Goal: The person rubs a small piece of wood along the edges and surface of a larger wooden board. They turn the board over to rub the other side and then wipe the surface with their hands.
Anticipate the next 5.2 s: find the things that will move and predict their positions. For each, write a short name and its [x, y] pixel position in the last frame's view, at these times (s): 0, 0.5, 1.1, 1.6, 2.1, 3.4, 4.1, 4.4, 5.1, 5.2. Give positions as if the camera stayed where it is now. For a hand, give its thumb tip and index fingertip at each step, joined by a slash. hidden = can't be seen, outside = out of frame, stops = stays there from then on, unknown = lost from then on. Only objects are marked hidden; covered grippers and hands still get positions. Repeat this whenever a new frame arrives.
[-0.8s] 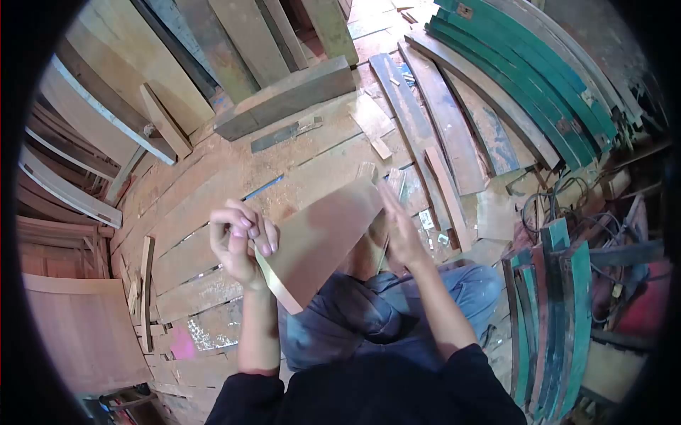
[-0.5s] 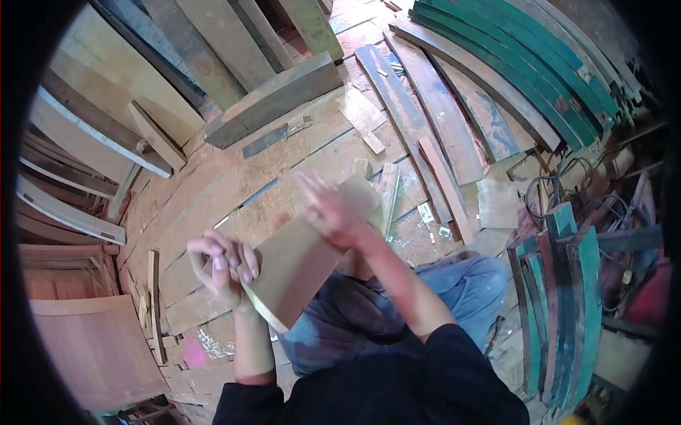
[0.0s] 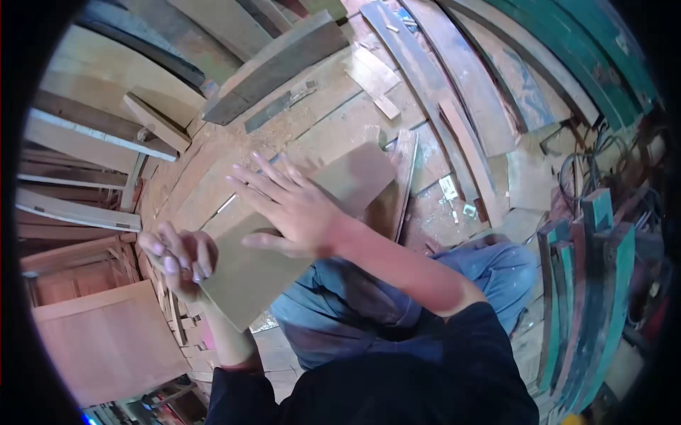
wide tan wooden board: [293, 242] [293, 209] [299, 229] [306, 206] [288, 266] [248, 227] [259, 255] [251, 228] [335, 179] [326, 186]
left hand: [165, 258]/[160, 252] [152, 225]/[145, 218] [162, 251]/[119, 164] [164, 244]/[113, 144] [198, 211]/[159, 92] [126, 172]/[159, 90] [117, 187]/[158, 76] [85, 245]/[127, 49] [190, 294]/[158, 250] [167, 335]/[123, 281]
right hand: [249, 233]/[238, 169] [345, 140]/[355, 111] [243, 215]/[267, 120] [365, 117]/[377, 94] [578, 98]/outside [200, 343]/[178, 255] [233, 324]/[208, 275] [306, 246]/[297, 135] [448, 111]/[389, 129] [441, 133]/[378, 147]

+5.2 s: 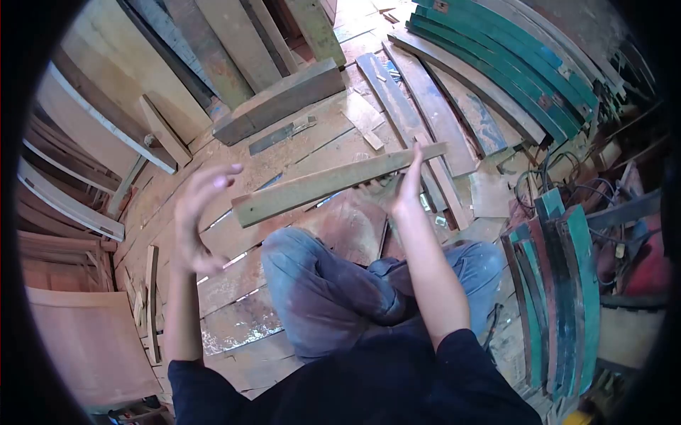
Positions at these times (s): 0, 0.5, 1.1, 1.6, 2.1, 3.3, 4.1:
wide tan wooden board: [338, 181] [322, 187] [303, 184] [288, 187] [289, 187] [289, 193] [296, 178]
narrow reddish wooden sanding stick: [444, 183] [444, 183] [435, 184] [369, 201] [379, 222] [368, 218] [378, 216]
left hand: [233, 236]/[227, 171] [261, 150]/[268, 139] [224, 141]/[229, 134] [216, 143]/[221, 137] [210, 142]/[215, 138] [218, 158]/[222, 153] [241, 136]/[245, 128]
right hand: [418, 143]/[375, 157] [411, 184]/[418, 178] [432, 196]/[440, 172] [367, 210]/[375, 187] [378, 228]/[384, 204] [378, 214]/[360, 220] [384, 209]/[369, 210]

